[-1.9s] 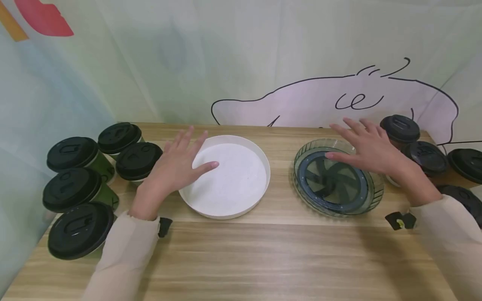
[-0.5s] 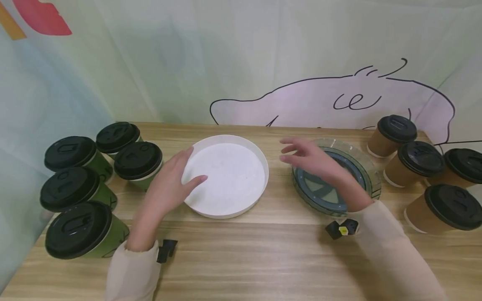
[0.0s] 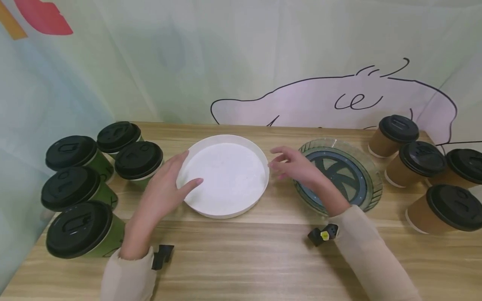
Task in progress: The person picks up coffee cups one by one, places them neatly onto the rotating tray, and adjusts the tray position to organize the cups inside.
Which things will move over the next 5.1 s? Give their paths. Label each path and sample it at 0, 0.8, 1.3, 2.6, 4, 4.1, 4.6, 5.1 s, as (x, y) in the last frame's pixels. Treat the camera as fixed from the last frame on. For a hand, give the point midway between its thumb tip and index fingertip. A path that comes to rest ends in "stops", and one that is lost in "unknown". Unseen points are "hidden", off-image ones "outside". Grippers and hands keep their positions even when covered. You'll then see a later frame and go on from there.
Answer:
left hand: (186, 165) (175, 158) (151, 147) (131, 149) (129, 153) (129, 153) (129, 150) (128, 146)

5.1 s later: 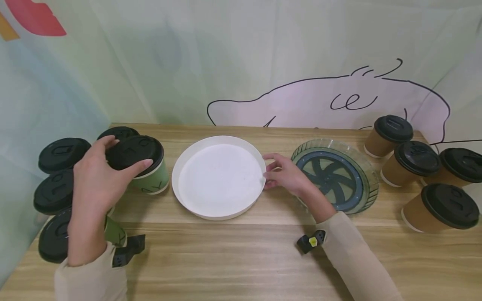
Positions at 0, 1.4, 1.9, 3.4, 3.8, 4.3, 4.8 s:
green paper cup with black lid: (142, 164) (169, 147) (180, 146) (188, 148) stops
left hand: (123, 147) (153, 131) (165, 130) (173, 132) stops

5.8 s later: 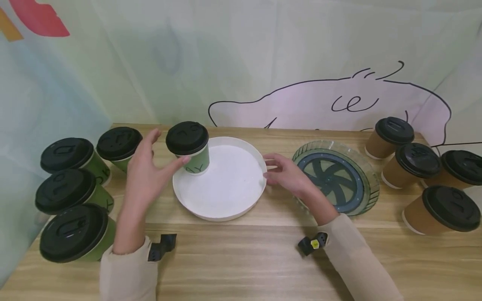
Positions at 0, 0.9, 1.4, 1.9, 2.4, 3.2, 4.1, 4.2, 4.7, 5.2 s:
green paper cup with black lid: (80, 234) (80, 234) (80, 234) (80, 234) (80, 234) (84, 234) (108, 208) (114, 204) (137, 187) (142, 180)
left hand: (166, 142) (142, 159) (117, 182) (80, 205) (80, 218) (74, 218) (94, 192) (99, 189) (123, 174) (130, 164)

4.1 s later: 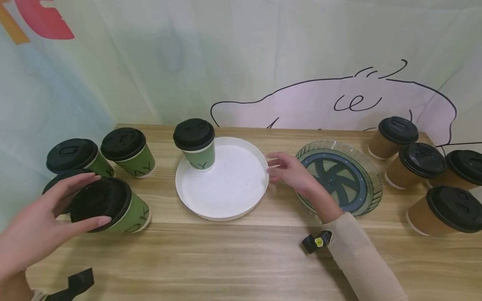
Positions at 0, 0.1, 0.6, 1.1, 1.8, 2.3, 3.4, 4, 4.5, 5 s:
green paper cup with black lid: (111, 207) (117, 203) (139, 186) (144, 179) (160, 164) (169, 160) (183, 161) (183, 159) stops
left hand: (98, 191) (103, 188) (127, 174) (133, 164) (150, 148) (161, 147) (175, 147) (176, 145) (176, 143) unknown

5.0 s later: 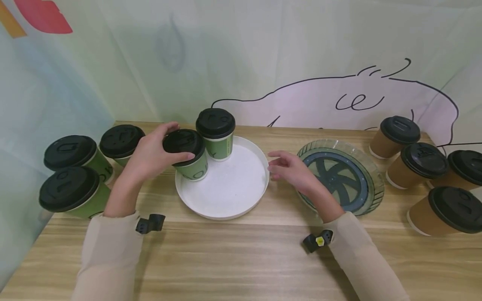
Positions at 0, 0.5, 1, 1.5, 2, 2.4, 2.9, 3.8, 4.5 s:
green paper cup with black lid: (187, 155) (188, 155) (195, 147) (202, 140) stops

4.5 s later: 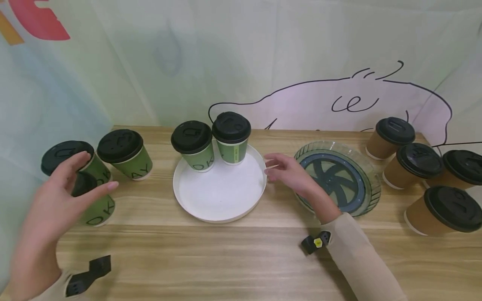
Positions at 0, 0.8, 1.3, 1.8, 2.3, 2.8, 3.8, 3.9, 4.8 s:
green paper cup with black lid: (82, 200) (82, 200) (82, 200) (77, 199) (78, 200) (77, 199) (83, 196) (85, 195) (110, 189)
left hand: (95, 165) (71, 176) (59, 181) (56, 186) (57, 189) (56, 187) (59, 181) (60, 179) (86, 170)

